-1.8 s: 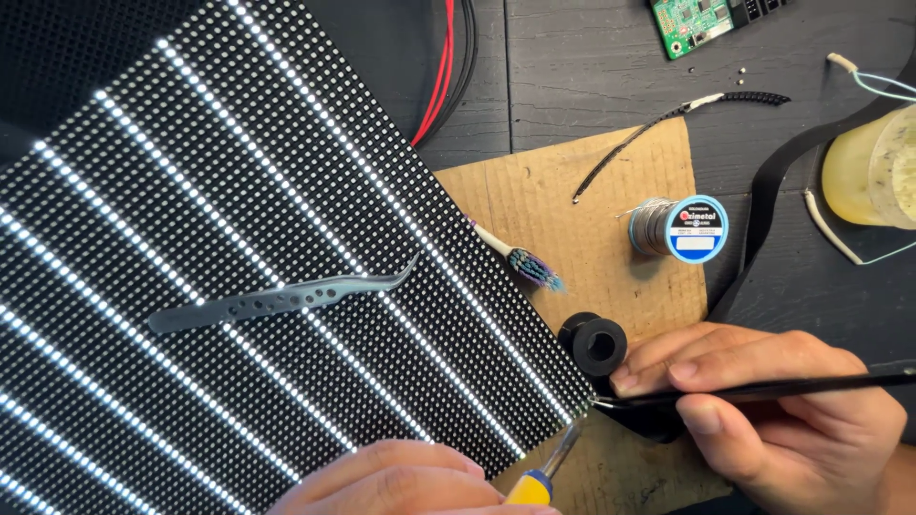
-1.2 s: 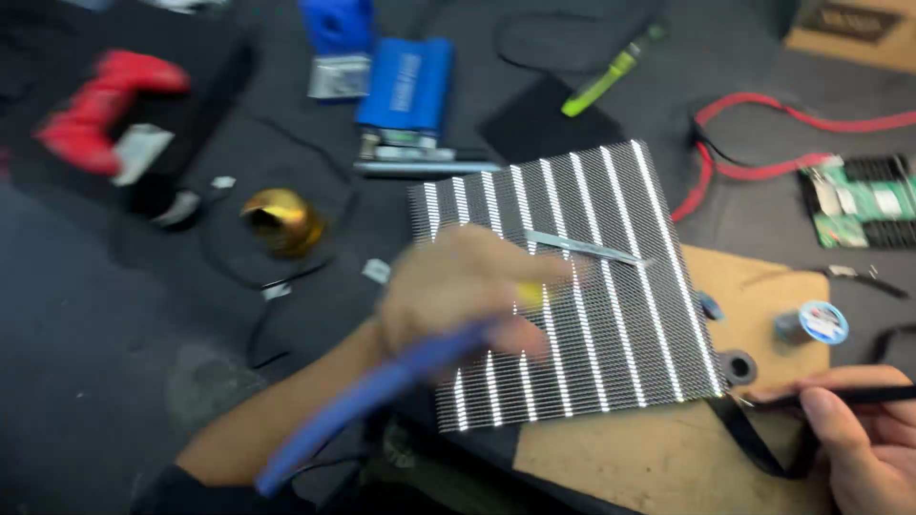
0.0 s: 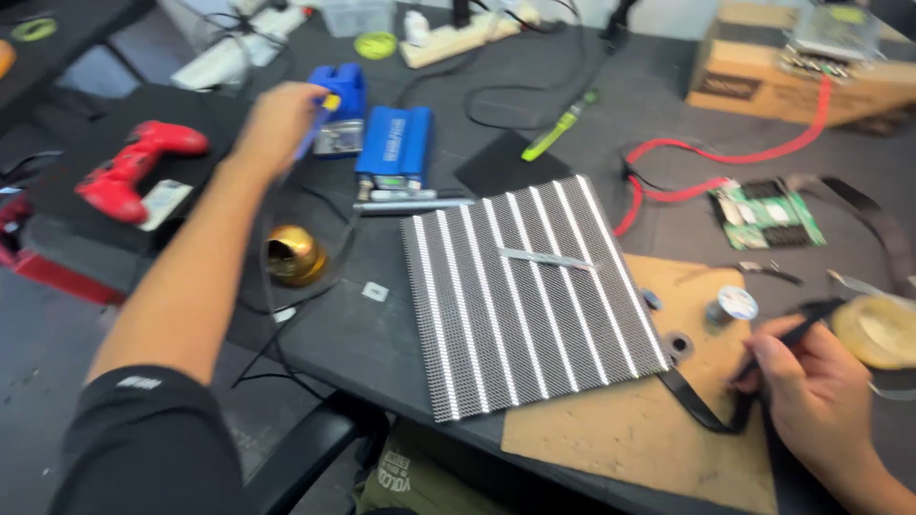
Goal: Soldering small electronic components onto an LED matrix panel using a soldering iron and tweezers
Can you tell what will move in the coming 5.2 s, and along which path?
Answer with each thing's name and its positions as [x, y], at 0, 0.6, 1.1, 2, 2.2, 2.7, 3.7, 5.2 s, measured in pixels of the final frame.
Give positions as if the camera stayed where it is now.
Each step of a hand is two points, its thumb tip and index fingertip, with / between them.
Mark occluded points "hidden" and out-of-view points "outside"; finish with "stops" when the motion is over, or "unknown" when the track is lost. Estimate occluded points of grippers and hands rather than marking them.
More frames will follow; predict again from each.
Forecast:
soldering iron with blue and yellow handle: [328, 106] [391, 105] hidden hidden hidden hidden hidden hidden
silver perforated curved tweezers: [550, 259] [565, 254] [635, 267] [599, 333] [612, 353] [607, 357] [626, 365] [643, 368]
black curved tweezers: [784, 340] [778, 335] [751, 330] [748, 318] [744, 313] [751, 314] stops
left hand: [308, 111]/[323, 94] [568, 259]/[562, 243] [657, 247]/[679, 246] [648, 264]/[668, 280] [647, 287]/[658, 299] [665, 300]/[660, 291] [667, 299]/[658, 301] [657, 307]/[658, 299]
right hand: [763, 340]/[752, 349] [752, 338]/[744, 334] [727, 332]/[719, 332] [735, 320]/[725, 323] stops

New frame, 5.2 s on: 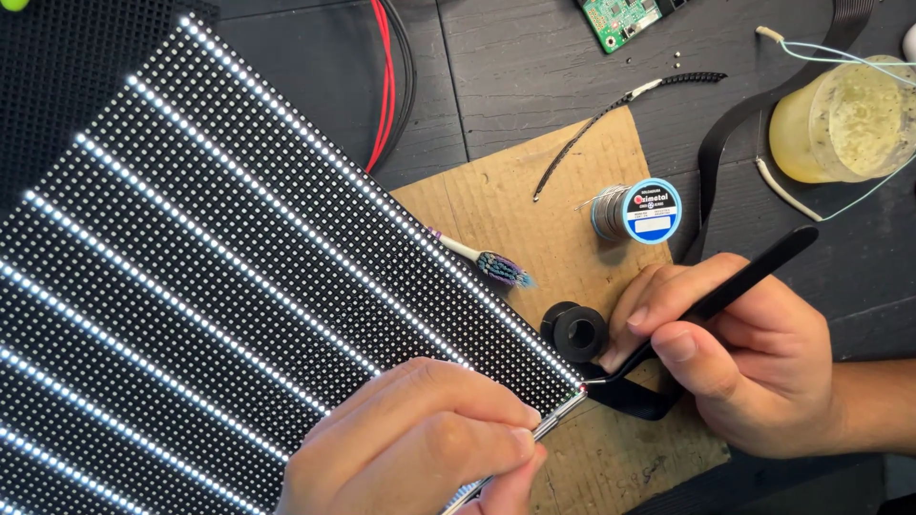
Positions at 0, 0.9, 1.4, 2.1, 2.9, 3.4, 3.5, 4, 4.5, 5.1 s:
left hand: [523, 417]/[527, 462] [526, 422]/[527, 472] [531, 424]/[527, 470] [523, 423]/[523, 471] [539, 414]/[517, 472] [544, 424]/[520, 474] [542, 425]/[517, 474] [531, 431]/[515, 470] [524, 434]/[509, 486] [515, 427]/[496, 490]

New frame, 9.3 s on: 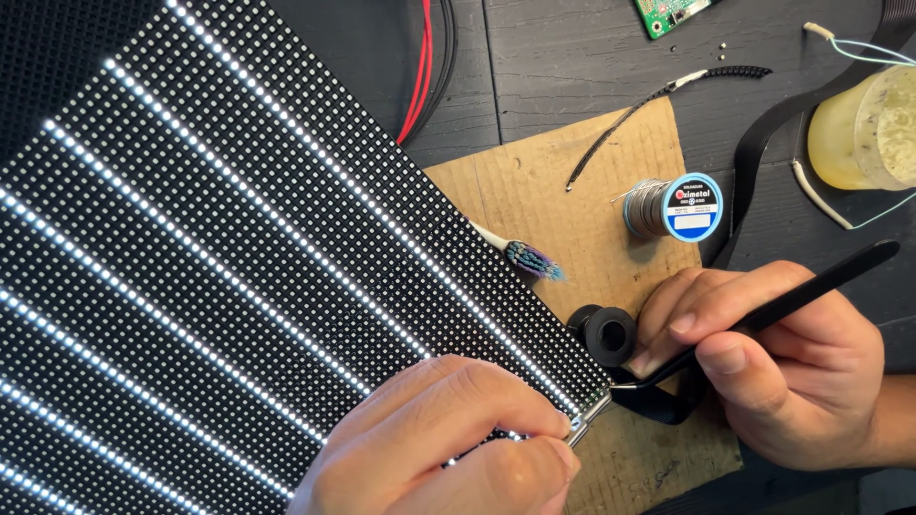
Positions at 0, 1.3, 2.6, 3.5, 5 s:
silver perforated curved tweezers: [572, 433] [570, 433] [573, 436] [574, 438] [222, 279]
black curved tweezers: [759, 318] [759, 320] [760, 323] [761, 323] [834, 440]
right hand: [723, 349]/[693, 331] [723, 350]/[688, 333] [717, 354]/[687, 335] [722, 352]/[692, 333] [775, 405]/[786, 382]

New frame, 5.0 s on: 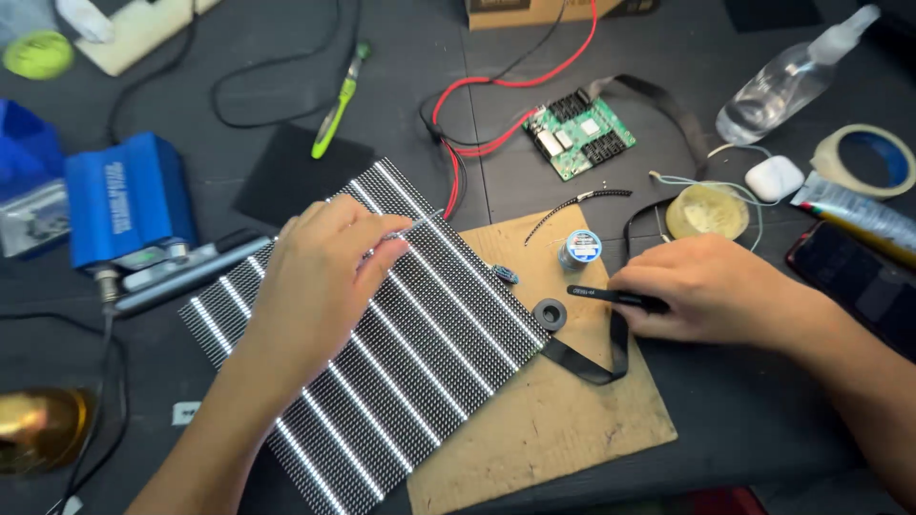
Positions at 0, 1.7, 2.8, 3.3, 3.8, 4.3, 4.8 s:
soldering iron with blue and yellow handle: hidden outside hidden [373, 299] [404, 268] [447, 311] [474, 303]
silver perforated curved tweezers: [389, 236] [366, 257] stops
black curved tweezers: [618, 298] [585, 292] stops
blue spool of solder wire: [580, 250] [597, 290] hidden [590, 318] [561, 323] stops
left hand: [403, 246]/[409, 223] outside unknown
right hand: [619, 311]/[616, 295] [587, 313]/[592, 267] unknown

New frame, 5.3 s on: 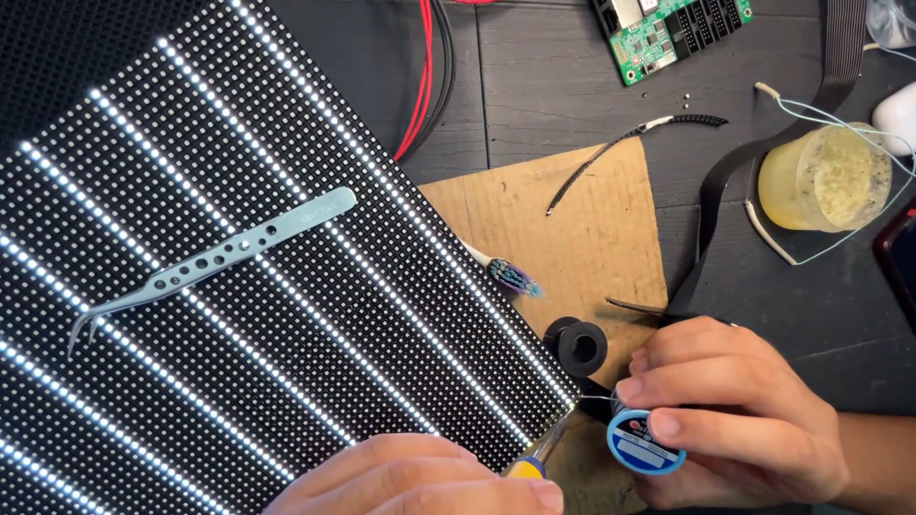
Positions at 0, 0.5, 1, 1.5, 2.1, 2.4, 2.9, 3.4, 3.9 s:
blue spool of solder wire: [646, 435] [645, 435] [645, 436] [644, 432] [646, 433] [646, 416] [645, 417] [651, 422] [650, 432]
left hand: [485, 498]/[540, 490] [495, 498]/[545, 489] [491, 487]/[549, 487] [491, 485]/[549, 487] [481, 488]/[546, 487] [485, 492]/[550, 491] [486, 501]/[548, 488] [490, 496]/[559, 491] [493, 514]/[557, 488]
right hand: [631, 458]/[665, 419] [632, 460]/[662, 422] [634, 460]/[659, 421] [632, 449]/[660, 416] [632, 452]/[662, 416] [632, 443]/[661, 396] [626, 443]/[659, 398] [636, 454]/[664, 404] [634, 454]/[667, 416]

